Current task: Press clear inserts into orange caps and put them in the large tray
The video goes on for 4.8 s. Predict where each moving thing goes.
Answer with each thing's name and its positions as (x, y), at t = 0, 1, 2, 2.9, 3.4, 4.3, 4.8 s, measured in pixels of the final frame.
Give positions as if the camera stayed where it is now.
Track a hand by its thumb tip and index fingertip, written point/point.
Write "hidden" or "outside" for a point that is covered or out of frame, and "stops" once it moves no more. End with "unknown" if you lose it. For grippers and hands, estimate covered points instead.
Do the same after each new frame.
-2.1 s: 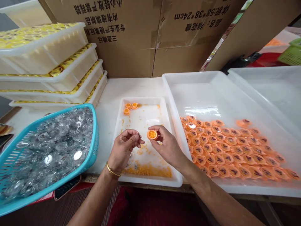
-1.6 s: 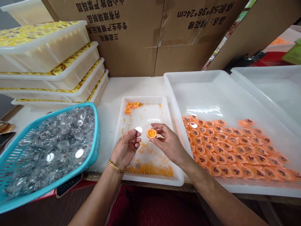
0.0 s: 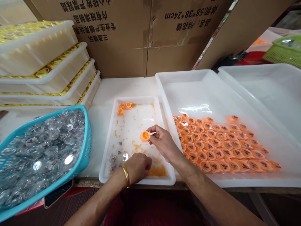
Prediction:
clear round insert: hidden hidden (136, 134) (144, 135) (143, 136) (142, 132) (143, 132)
left hand: (143, 168)/(148, 173) (121, 146)/(123, 143) (137, 133)/(137, 134) (145, 140)/(143, 140) (146, 135)/(141, 136) (144, 134)/(140, 134) (143, 134)/(143, 134)

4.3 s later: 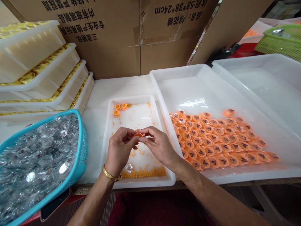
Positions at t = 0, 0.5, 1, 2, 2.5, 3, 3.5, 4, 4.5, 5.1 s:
orange cap: (124, 106) (124, 106) (124, 106) (124, 106) (124, 106) (124, 106) (124, 106) (128, 111) (136, 136) (148, 137)
left hand: (141, 136)/(137, 136) (140, 135)/(139, 135) (141, 134)/(138, 127) (137, 143)/(135, 137) unknown
right hand: (139, 137)/(138, 133) (139, 137)/(138, 133) (143, 133)/(140, 129) (214, 105)/(214, 106) (210, 110)/(211, 108) (215, 114)/(215, 112) (135, 110)/(130, 107) (131, 114)/(127, 113) (136, 138)/(133, 134) (148, 140)/(145, 133)

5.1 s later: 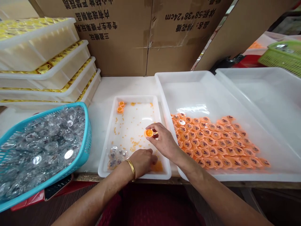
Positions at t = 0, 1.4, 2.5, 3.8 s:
orange cap: (149, 133) (144, 137) (144, 135) (145, 133)
left hand: (150, 167)/(154, 165) (120, 152)/(123, 151) (135, 132)/(134, 128) (147, 135)/(148, 129)
right hand: (149, 136)/(147, 130) (144, 141)/(140, 135) (144, 138)/(145, 131) (146, 137)/(147, 124)

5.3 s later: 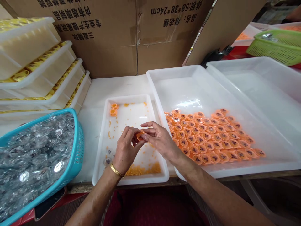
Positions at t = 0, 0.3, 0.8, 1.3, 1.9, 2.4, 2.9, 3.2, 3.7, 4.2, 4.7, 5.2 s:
orange cap: (140, 134) (140, 133) (142, 133) (144, 130) (139, 133) (140, 135) (141, 137) (151, 130) (141, 137) (135, 138) (138, 141) (137, 137)
clear round insert: (140, 134) (140, 132) (142, 132) (144, 129) (139, 133) (140, 134) (141, 135) (152, 129) (141, 137) (135, 138) (138, 141) (137, 137)
left hand: (145, 138)/(141, 134) (141, 136)/(138, 136) (144, 138)/(141, 135) (146, 135)/(142, 133) (135, 130)/(137, 139) (141, 137)/(140, 138) (144, 137)/(140, 139) (140, 134)/(144, 133) (140, 136)/(141, 134) (140, 142)/(138, 132) (142, 142)/(144, 136) (140, 138)/(140, 133)
right hand: (140, 134)/(141, 127) (141, 135)/(142, 125) (143, 131)/(141, 124) (146, 126)/(141, 127) (145, 129)/(139, 127) (141, 134)/(139, 127) (141, 136)/(139, 130) (154, 126)/(148, 126) (146, 134)/(140, 129) (138, 138)/(133, 134) (140, 137)/(139, 137) (142, 135)/(137, 133)

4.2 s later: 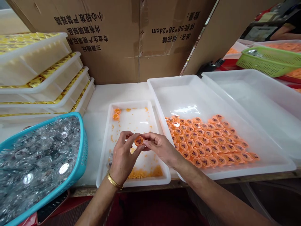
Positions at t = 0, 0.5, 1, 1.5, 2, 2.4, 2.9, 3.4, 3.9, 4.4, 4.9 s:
orange cap: (139, 141) (142, 143) (141, 140) (146, 142) (204, 112) (211, 113) hidden hidden hidden hidden hidden
orange cap: (116, 116) (116, 116) (116, 116) (116, 116) (116, 116) (116, 116) (116, 116) (116, 116) (115, 117) (123, 127) (136, 144)
clear round insert: (139, 141) (142, 143) (141, 139) (146, 141) (205, 111) hidden hidden hidden hidden hidden hidden
left hand: (143, 144)/(142, 135) (146, 144)/(147, 139) (144, 140)/(143, 135) (149, 146)/(147, 136) (141, 144)/(141, 139) (143, 147)/(142, 143) (143, 147)/(142, 144) (137, 144)/(142, 143) (111, 147)/(117, 143) (110, 149)/(116, 145) (126, 165)/(129, 167)
right hand: (142, 140)/(137, 136) (144, 139)/(142, 140) (146, 137)/(140, 135) (149, 136)/(148, 135) (214, 106)/(209, 106) (209, 110)/(208, 111) (201, 115)/(202, 116) (199, 107)/(195, 106) (120, 118)/(115, 114) (125, 127)/(124, 125) (137, 147)/(139, 141)

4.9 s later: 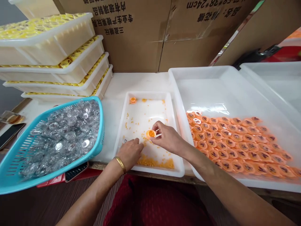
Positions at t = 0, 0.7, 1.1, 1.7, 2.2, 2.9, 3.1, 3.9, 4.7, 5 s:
orange cap: (151, 134) (155, 130) (154, 130) (156, 128) (158, 128) (158, 129) (158, 128) (159, 124) (219, 101) hidden
clear round insert: hidden hidden hidden (151, 127) (155, 128) (155, 129) (156, 128) (158, 124) (217, 101) hidden
left hand: (138, 152)/(140, 153) (152, 131)/(150, 129) (152, 134)/(150, 125) (152, 131)/(150, 126) (156, 131)/(158, 125) (156, 132)/(158, 126) (157, 131)/(159, 124) (160, 129)/(157, 130) (153, 131)/(149, 132) (155, 134)/(151, 135)
right hand: (152, 136)/(154, 131) (153, 133)/(151, 129) (153, 134)/(149, 129) (154, 132)/(152, 127) (156, 131)/(153, 126) (155, 132)/(153, 130) (155, 131)/(154, 127) (161, 124)/(158, 120) (211, 102)/(210, 99) (207, 103)/(206, 104)

